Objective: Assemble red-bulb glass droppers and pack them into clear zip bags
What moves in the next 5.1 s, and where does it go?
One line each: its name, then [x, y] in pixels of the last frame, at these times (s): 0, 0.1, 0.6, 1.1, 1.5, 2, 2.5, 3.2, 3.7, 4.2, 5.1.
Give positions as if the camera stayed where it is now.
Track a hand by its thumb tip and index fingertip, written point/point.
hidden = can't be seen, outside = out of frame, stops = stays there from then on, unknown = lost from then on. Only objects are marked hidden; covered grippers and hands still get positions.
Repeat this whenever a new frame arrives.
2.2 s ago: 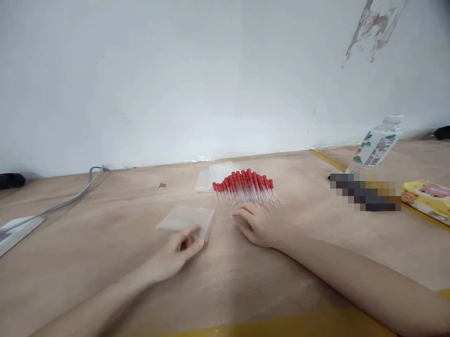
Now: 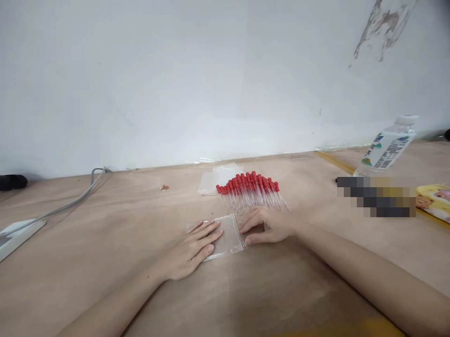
clear zip bag: [217, 238] [217, 238] [218, 238] [223, 237] [225, 236] [229, 233] [231, 229] [231, 230] [230, 227] stops
red-bulb glass dropper: hidden hidden [254, 180] [254, 214] [239, 235] [229, 238] stops
red-bulb glass dropper: hidden hidden hidden hidden hidden hidden hidden [243, 185] [262, 203] [242, 226] [228, 238]
left hand: [214, 250]/[225, 232] [215, 250]/[225, 230] [217, 254]/[225, 229] [221, 252]/[228, 229] [224, 251]/[228, 225] [223, 244]/[229, 228] [217, 241]/[228, 229] [218, 244]/[222, 225] [218, 242]/[220, 224] [219, 239]/[222, 219] [218, 237]/[224, 222]
right hand: [248, 240]/[241, 238] [249, 210]/[246, 212] [252, 168]/[254, 170] [266, 201]/[267, 200] [254, 233]/[255, 228] [246, 235]/[248, 237] [252, 221]/[256, 230] [241, 171]/[242, 172] [276, 186]/[277, 188] [257, 216]/[256, 213] [255, 195]/[252, 196]

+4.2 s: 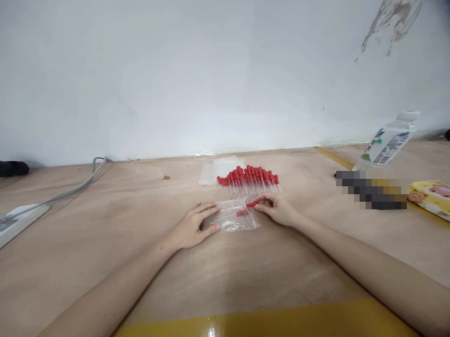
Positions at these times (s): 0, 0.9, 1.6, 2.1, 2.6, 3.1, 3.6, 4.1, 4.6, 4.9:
red-bulb glass dropper: [242, 209] [232, 224] stops
red-bulb glass dropper: hidden hidden [252, 169] [263, 198] [245, 208] [230, 217] stops
red-bulb glass dropper: hidden hidden hidden hidden hidden hidden [253, 180] [260, 170] [265, 198] [247, 208]
left hand: [219, 227]/[222, 209] [218, 225]/[224, 211] [219, 227]/[226, 214] [218, 227]/[225, 214] [218, 227]/[225, 213] [219, 227]/[228, 214] stops
right hand: [256, 206]/[254, 204] [254, 186]/[251, 187] [251, 158]/[252, 157] [272, 184]/[278, 185] [258, 201]/[262, 200] [250, 210]/[246, 214] [249, 168]/[249, 166] [263, 156]/[264, 156] [276, 183]/[280, 184] [261, 204]/[263, 201]

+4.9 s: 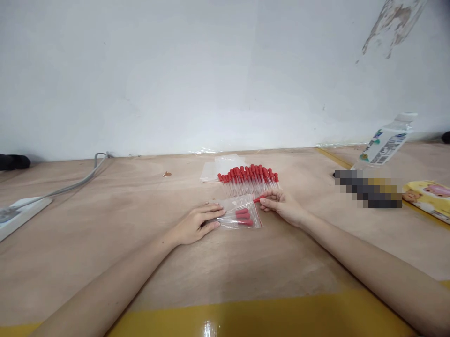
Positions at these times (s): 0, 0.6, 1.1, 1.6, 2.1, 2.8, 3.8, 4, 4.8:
red-bulb glass dropper: [247, 203] [236, 208] [231, 211] [231, 211] [231, 211] [231, 211] hidden hidden hidden
red-bulb glass dropper: hidden hidden hidden [256, 175] [272, 194] [250, 200] [234, 208] stops
right hand: [260, 200]/[263, 198] [252, 205]/[250, 203] [260, 180]/[257, 180] [252, 162]/[251, 163] [284, 176]/[284, 176] [265, 194]/[266, 193] [251, 205]/[246, 203] [254, 207]/[244, 203] [255, 196]/[257, 200]

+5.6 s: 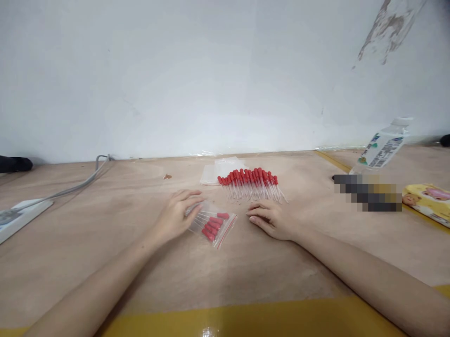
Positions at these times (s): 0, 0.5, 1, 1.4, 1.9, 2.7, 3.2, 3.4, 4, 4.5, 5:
clear zip bag: [210, 223] [184, 199] [180, 185] [176, 188] stops
clear zip bag: hidden hidden hidden [211, 174] [206, 191] [226, 227] [227, 227] [227, 226] [230, 223] stops
red-bulb glass dropper: hidden hidden hidden [222, 189] [222, 189] [218, 189] [228, 174] [258, 188] [263, 206] [253, 220] [249, 221]
left hand: [201, 206]/[206, 200] [190, 205]/[199, 200] [189, 185]/[195, 181] [202, 181]/[203, 184] [211, 198]/[209, 197] [237, 238]/[245, 224] [228, 232]/[239, 223] [226, 235]/[238, 221] [231, 237]/[240, 218] [234, 237]/[241, 216] [235, 236]/[242, 216]
right hand: [253, 219]/[247, 218] [254, 219]/[250, 221] [254, 219]/[250, 221] [254, 218]/[250, 220] [253, 219]/[250, 220] [216, 185]/[218, 180] [225, 172]/[225, 157] [256, 180]/[261, 168] [261, 202]/[270, 197] [255, 226]/[257, 223] [259, 222]/[257, 219]

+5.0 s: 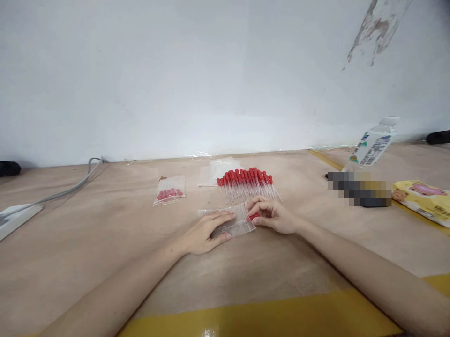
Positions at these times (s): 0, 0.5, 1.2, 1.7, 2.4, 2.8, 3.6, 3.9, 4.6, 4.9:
red-bulb glass dropper: [243, 221] [238, 222] [235, 223] [233, 227] stops
red-bulb glass dropper: hidden hidden hidden hidden [258, 180] [261, 175] [244, 216] [235, 220] stops
left hand: [230, 237]/[238, 217] [221, 237]/[228, 227] [222, 237]/[231, 222] [221, 236]/[231, 221] [219, 230]/[218, 227] [219, 230]/[220, 226] [220, 232]/[225, 214] [221, 233]/[226, 216] [221, 234]/[218, 226] [221, 234]/[229, 218]
right hand: [254, 222]/[252, 220] [248, 219]/[249, 216] [246, 222]/[255, 225] [250, 219]/[254, 223] [253, 170]/[257, 170] [260, 159]/[262, 161] [257, 216]/[258, 213] [251, 218]/[249, 219] [259, 176]/[258, 175] [249, 169]/[250, 170]

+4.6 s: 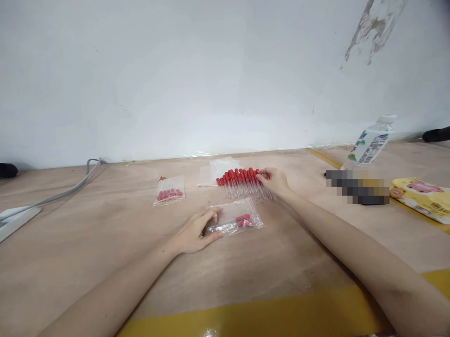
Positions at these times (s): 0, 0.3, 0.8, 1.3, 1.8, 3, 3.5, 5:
red-bulb glass dropper: hidden [255, 179] [268, 192] [255, 204] [237, 216] [233, 219] stops
red-bulb glass dropper: hidden hidden hidden hidden hidden [267, 179] [250, 201] [232, 216]
left hand: [221, 233]/[218, 225] [221, 234]/[229, 217] [221, 233]/[231, 218] [222, 233]/[231, 216] [222, 233]/[230, 214] [222, 234]/[229, 216] [222, 234]/[228, 211] [222, 234]/[230, 216]
right hand: [259, 175]/[257, 174] [248, 168]/[250, 169] [277, 175]/[279, 178] [267, 192]/[269, 192] [249, 214]/[249, 215] [270, 161]/[273, 161] [263, 190]/[266, 192] [256, 181]/[257, 176]

